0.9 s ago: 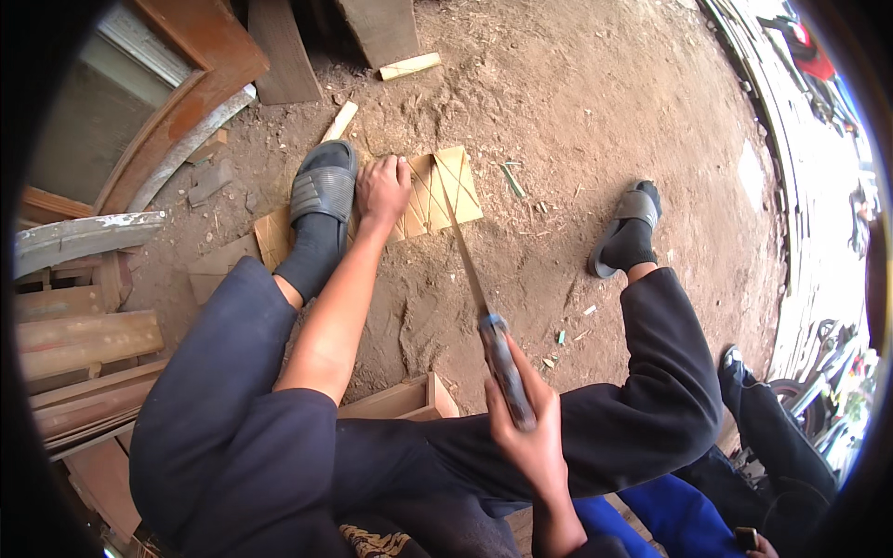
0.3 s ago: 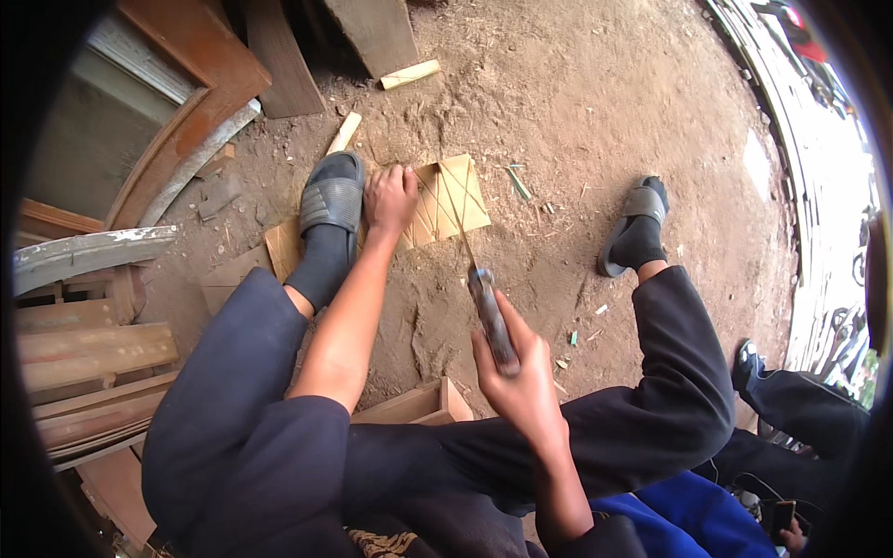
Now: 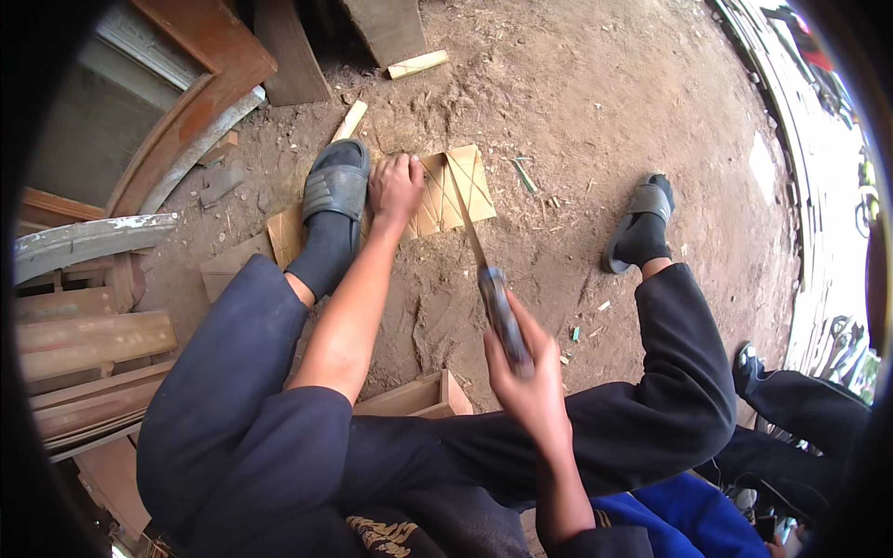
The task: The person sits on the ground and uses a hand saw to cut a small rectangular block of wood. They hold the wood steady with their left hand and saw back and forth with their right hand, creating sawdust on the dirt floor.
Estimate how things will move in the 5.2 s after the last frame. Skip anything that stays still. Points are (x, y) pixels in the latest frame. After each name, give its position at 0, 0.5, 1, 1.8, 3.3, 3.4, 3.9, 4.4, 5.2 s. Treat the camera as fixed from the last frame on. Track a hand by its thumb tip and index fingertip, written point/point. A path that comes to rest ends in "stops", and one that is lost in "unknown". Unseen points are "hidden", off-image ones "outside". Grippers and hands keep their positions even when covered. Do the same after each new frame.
hand saw with dark handle: (481, 262) (481, 269) (500, 317) (496, 323) (491, 290) (507, 311) (493, 267) (469, 243) (465, 234)
left hand: (415, 160)/(408, 166) (413, 161)/(406, 167) (411, 160)/(405, 165) (410, 159)/(403, 166) (410, 157)/(404, 165) (409, 157)/(403, 164) (410, 157)/(402, 165) (429, 240)/(411, 207) (481, 447)/(479, 416)
right hand: (492, 349)/(509, 305) (494, 347)/(512, 304) (504, 395)/(526, 344) (497, 384)/(517, 333) (504, 362)/(523, 316) (510, 382)/(531, 333) (503, 347)/(519, 303) (481, 301)/(491, 270) (483, 256)/(486, 263)

